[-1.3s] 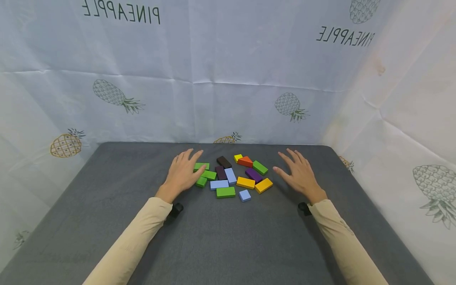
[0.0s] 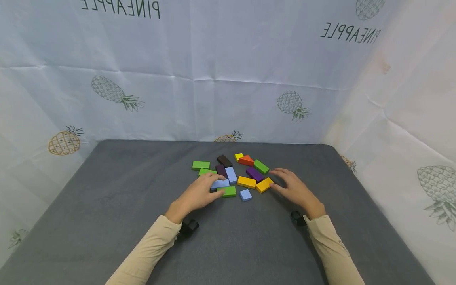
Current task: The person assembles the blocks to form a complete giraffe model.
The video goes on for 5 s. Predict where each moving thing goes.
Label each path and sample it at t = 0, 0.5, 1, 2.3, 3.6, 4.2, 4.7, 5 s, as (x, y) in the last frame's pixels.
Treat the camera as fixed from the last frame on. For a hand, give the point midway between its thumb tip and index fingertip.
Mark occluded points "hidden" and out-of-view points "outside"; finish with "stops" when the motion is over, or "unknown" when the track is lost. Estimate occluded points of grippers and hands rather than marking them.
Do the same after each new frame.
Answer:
green rectangular block: (227, 192) (227, 192) (227, 192) (225, 198) (226, 201) (229, 202) stops
yellow rectangular block: (264, 185) (264, 185) (265, 188) (258, 192) (238, 209) (236, 212) (232, 213) (231, 213)
left hand: (224, 189) (227, 198) (226, 199) (223, 201) (225, 205) (230, 208) (230, 213) (229, 214)
right hand: (271, 181) (267, 186) (266, 190) (259, 196) (237, 214) (241, 215) (238, 216) (237, 217)

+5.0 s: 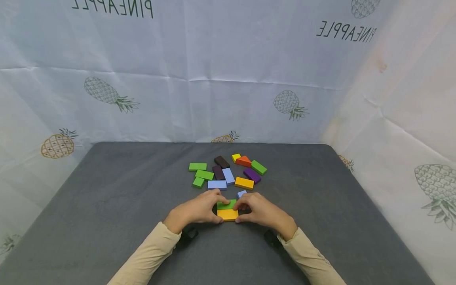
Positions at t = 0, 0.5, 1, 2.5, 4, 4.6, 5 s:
yellow rectangular block: (244, 183) (244, 183) (244, 183) (246, 183) (249, 206) (245, 216) (243, 219)
left hand: (226, 216) (223, 217) (221, 221) (220, 224) stops
right hand: (234, 219) (238, 208) (241, 202) (244, 187) (246, 210) (242, 219) (239, 223)

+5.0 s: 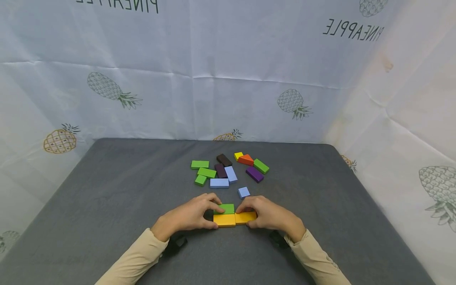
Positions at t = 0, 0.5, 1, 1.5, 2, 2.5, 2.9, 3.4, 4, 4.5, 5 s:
right hand: (242, 222) (241, 224) (240, 225) (239, 225) (240, 225) (238, 213) (233, 202) (225, 193) (220, 189) (217, 185) (217, 191)

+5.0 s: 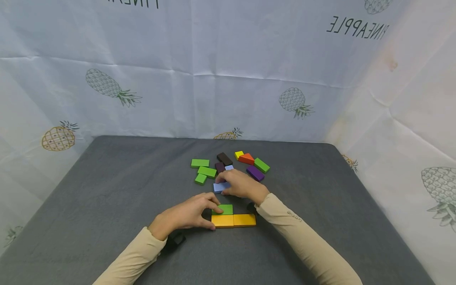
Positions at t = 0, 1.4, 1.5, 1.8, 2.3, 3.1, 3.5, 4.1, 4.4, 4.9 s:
light blue rectangular block: (222, 187) (237, 192) (238, 194) (240, 199) (243, 203) (243, 208) stops
right hand: (218, 190) (232, 196) (233, 198) (235, 203) (238, 207) (235, 213) (235, 218) (236, 211) (238, 205) (243, 193)

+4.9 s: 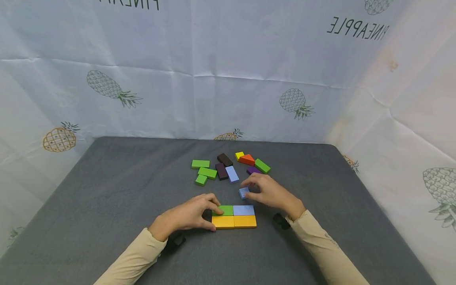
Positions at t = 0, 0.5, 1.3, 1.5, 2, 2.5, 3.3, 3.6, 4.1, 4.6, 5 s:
purple rectangular block: (254, 171) (254, 171) (256, 174) (256, 174) (256, 176) (257, 177) (260, 182) (260, 184) (261, 189) (262, 197) (264, 205)
right hand: (243, 194) (247, 184) (251, 177) (252, 176) (252, 178) (253, 180) (256, 184) (256, 186) (257, 191) (258, 199) (259, 207)

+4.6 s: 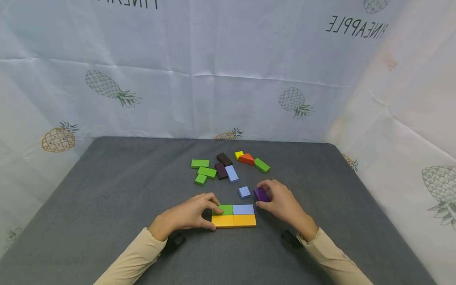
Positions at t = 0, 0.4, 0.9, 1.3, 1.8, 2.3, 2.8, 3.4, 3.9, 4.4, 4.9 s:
purple rectangular block: (261, 196) (263, 203) (259, 217) (258, 225) (257, 233) (256, 236) (255, 239) stops
right hand: (258, 198) (259, 206) (254, 221) (253, 230) (251, 238) (251, 241) (252, 243) (250, 243) (251, 238) (251, 236) (247, 218)

